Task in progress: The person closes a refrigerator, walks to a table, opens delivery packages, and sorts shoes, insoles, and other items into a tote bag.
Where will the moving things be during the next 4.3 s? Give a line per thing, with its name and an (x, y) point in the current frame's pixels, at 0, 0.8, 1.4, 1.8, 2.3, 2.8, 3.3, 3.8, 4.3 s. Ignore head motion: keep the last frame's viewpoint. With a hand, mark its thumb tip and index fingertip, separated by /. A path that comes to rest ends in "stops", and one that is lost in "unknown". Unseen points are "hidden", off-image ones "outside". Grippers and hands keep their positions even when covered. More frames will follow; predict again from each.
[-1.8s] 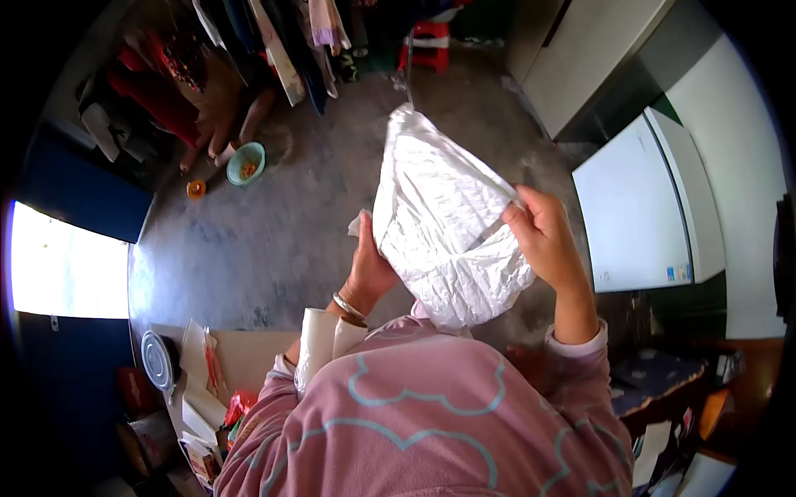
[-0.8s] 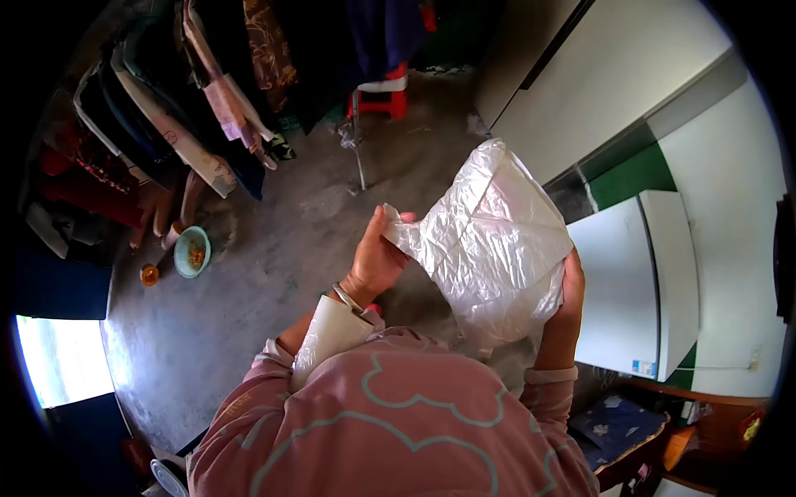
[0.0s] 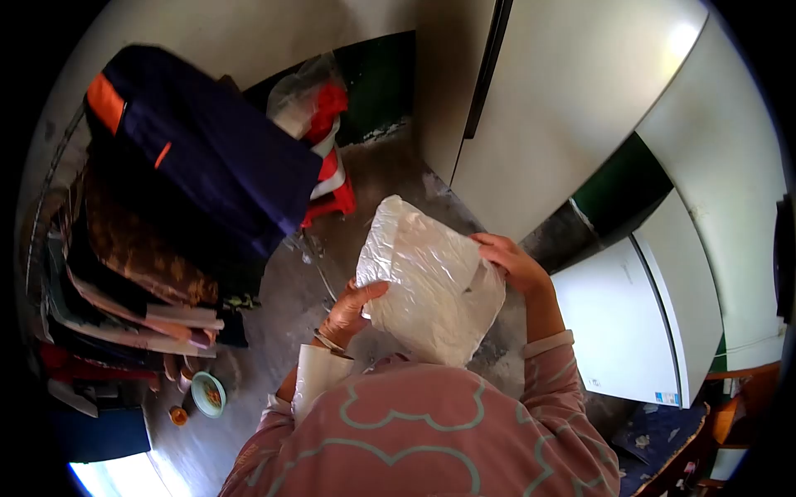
white plastic-wrapped packet: (429, 280) (426, 119) (430, 78) (450, 74) (441, 68) (447, 95) (449, 87) (456, 62) (469, 47)
white rolls of plastic bags: (318, 376) (335, 182) (358, 120) (371, 99) (368, 87) (372, 103) (374, 88) (372, 72) (385, 61)
silver refrigerator door: (566, 118) (566, 118) (585, 67) (623, 62) (603, 63) (601, 107) (583, 128) (525, 102) (533, 78)
left hand: (384, 287)/(391, 269) (405, 124)/(421, 131) (413, 84)/(423, 90) (428, 76)/(441, 83) (420, 69)/(433, 76) (426, 93)/(439, 101) (430, 83)/(440, 92) (438, 60)/(445, 66) (452, 48)/(461, 52)
right hand: (482, 251)/(468, 242) (448, 110)/(447, 114) (503, 59)/(502, 54) (501, 55)/(508, 54) (480, 81)/(484, 85) (436, 148)/(453, 144) (436, 169)/(449, 173) (431, 146)/(441, 149) (435, 137)/(450, 144)

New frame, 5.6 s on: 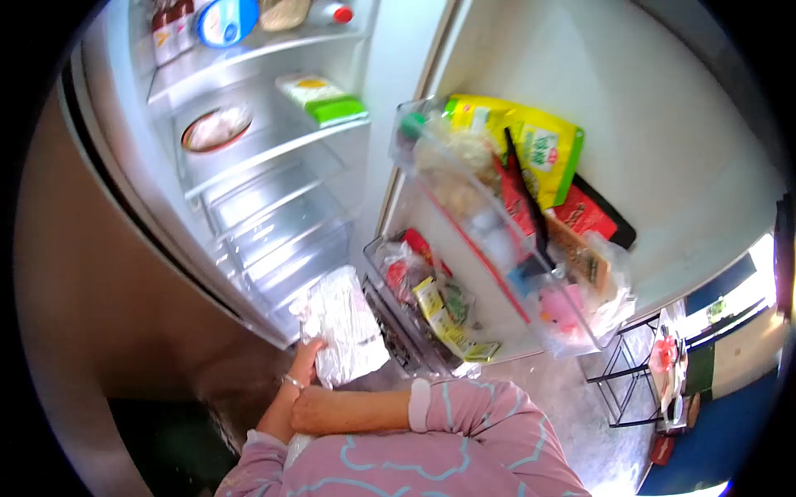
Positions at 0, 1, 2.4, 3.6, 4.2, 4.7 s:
white plastic-wrapped packet: (341, 326) (301, 344) (298, 339) (299, 351) (350, 348) (370, 338)
white rolls of plastic bags: (300, 445) (273, 410) (528, 168) (527, 139) stops
silver refrigerator door: (522, 217) (522, 217) (522, 217) (522, 217) (479, 254) (473, 245)
left hand: (324, 345)/(330, 339) (284, 363)/(297, 350) (297, 363)/(303, 355) (306, 363)/(307, 354) (367, 353)/(366, 348) (404, 355)/(395, 351)
right hand: (312, 427)/(301, 422) (334, 414)/(316, 392) (575, 240)/(598, 172) (502, 397)/(509, 384) (529, 349)/(530, 339) (531, 351)/(530, 340)

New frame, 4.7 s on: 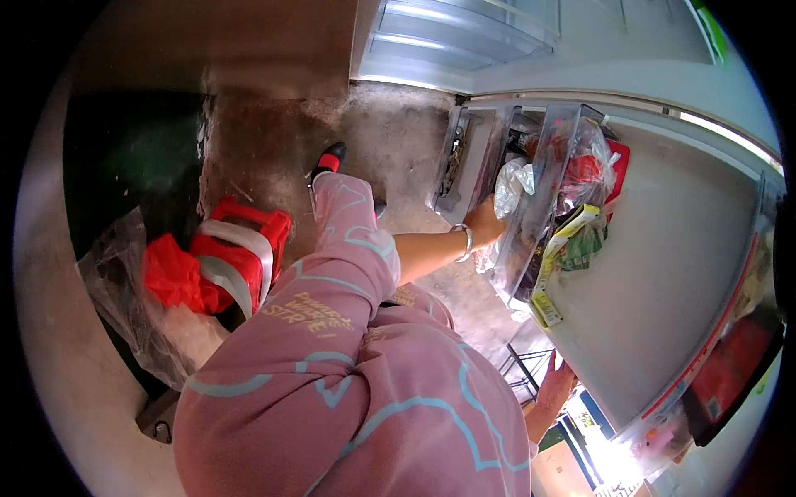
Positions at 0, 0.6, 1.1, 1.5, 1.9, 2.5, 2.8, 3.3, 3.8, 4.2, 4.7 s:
white plastic-wrapped packet: (511, 190) (435, 168) (472, 153) (468, 155) (474, 142) (455, 171) (455, 171) hidden hidden hidden hidden
silver refrigerator door: (672, 267) (669, 260) (666, 246) (659, 245) (654, 244) (691, 293) (705, 322) (726, 286) (753, 198) (742, 101) (743, 111)
left hand: (500, 223)/(492, 205) (424, 185)/(416, 175) (467, 178)/(452, 163) (463, 186)/(454, 171) (470, 181)/(473, 169) (374, 176)/(376, 167) (381, 206)/(382, 194) (327, 223)/(328, 210) (312, 231)/(314, 224) (345, 201)/(346, 195) (435, 201)/(434, 195)
right hand: (575, 362)/(581, 349) (547, 342)/(559, 345) (516, 326)/(531, 322) (506, 332)/(524, 325) (500, 327)/(521, 318) (514, 344)/(544, 334) (510, 347)/(521, 334) (523, 313)/(530, 301) (507, 275)/(508, 262) (477, 193)/(477, 183) (510, 252)/(507, 245)

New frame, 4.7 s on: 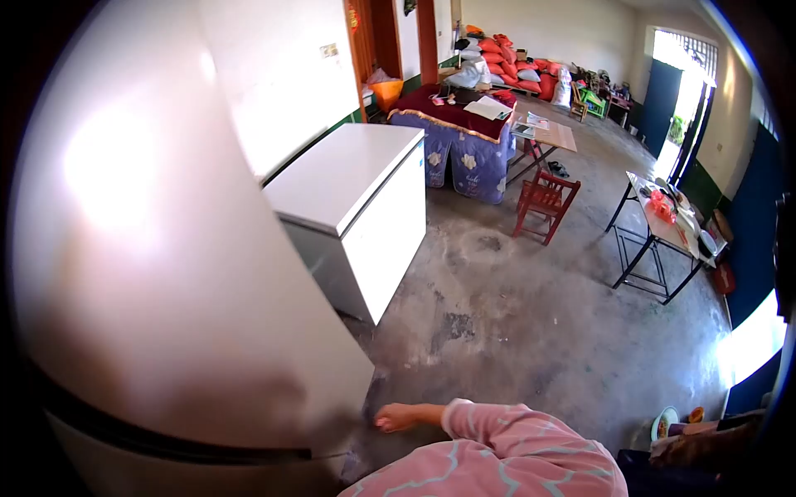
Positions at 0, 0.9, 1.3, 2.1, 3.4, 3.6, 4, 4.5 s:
left hand: (365, 451)/(366, 447) (427, 295)/(429, 292) (435, 238)/(436, 240) (524, 168)/(525, 171) (582, 176)/(579, 177) (591, 164)/(590, 166) (595, 142)/(594, 145) (602, 127)/(601, 130)
right hand: (384, 427)/(382, 425) (516, 296)/(514, 297) (514, 245)/(513, 249) (563, 208)/(561, 211) (634, 191)/(633, 192) (629, 189)/(628, 191) (621, 153)/(620, 155) (620, 137)/(619, 139)

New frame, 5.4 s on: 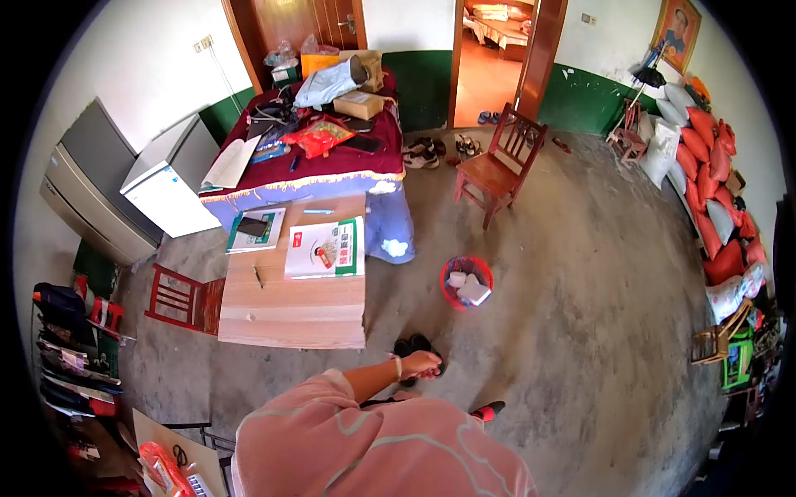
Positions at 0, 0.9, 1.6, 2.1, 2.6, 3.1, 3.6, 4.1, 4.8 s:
left hand: (437, 364)/(442, 363) (517, 289)/(515, 291) (486, 185)/(481, 188) (434, 117)/(418, 123) (372, 78)/(351, 81) (336, 63)/(334, 64) (324, 42)/(322, 44) (340, 49)/(339, 51) (332, 73)/(330, 71)
right hand: (495, 437)/(495, 439) (580, 314)/(577, 316) (548, 192)/(547, 195) (489, 146)/(488, 150) (402, 87)/(399, 92) (358, 74)/(359, 77) (352, 43)/(350, 46) (338, 71)/(329, 64) (340, 62)/(330, 59)

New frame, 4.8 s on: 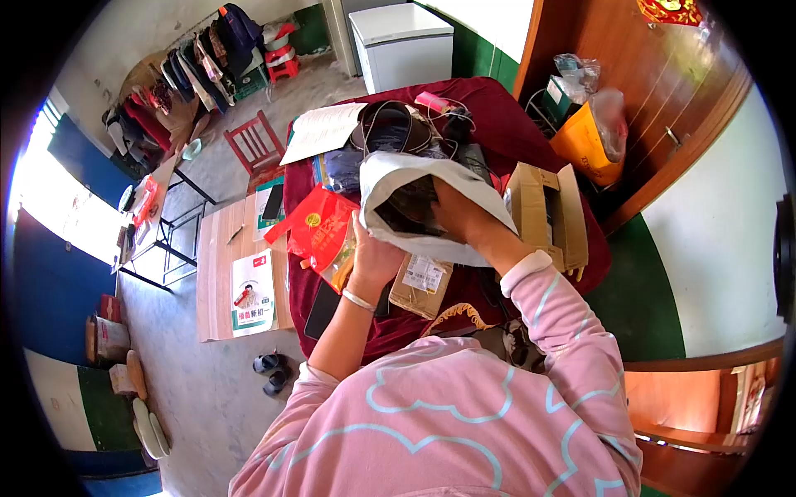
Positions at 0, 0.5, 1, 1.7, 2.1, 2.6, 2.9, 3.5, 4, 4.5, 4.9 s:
pale gray plastic mailer bag: (429, 205) (413, 216) (409, 218) (396, 228) (415, 230) (432, 221) (435, 225) (400, 226) (406, 266) (420, 288) (400, 285)
left hand: (364, 211)/(396, 196) (393, 235)/(405, 222) (385, 259)/(397, 249) (355, 271)/(369, 256) (369, 266)/(386, 259) (334, 252)/(337, 242) (321, 241)/(338, 232) (331, 250)/(344, 232) (342, 255)/(355, 239) (355, 264)/(360, 240) (316, 244)/(318, 226)
right hand: (437, 201)/(434, 173) (420, 214)/(415, 181) (412, 225)/(394, 193) (395, 256)/(373, 232) (413, 262)/(411, 206) (428, 239)/(442, 193) (441, 238)/(457, 192) (409, 284)/(435, 203) (423, 300)/(426, 240) (441, 305)/(431, 253) (433, 288)/(414, 255)

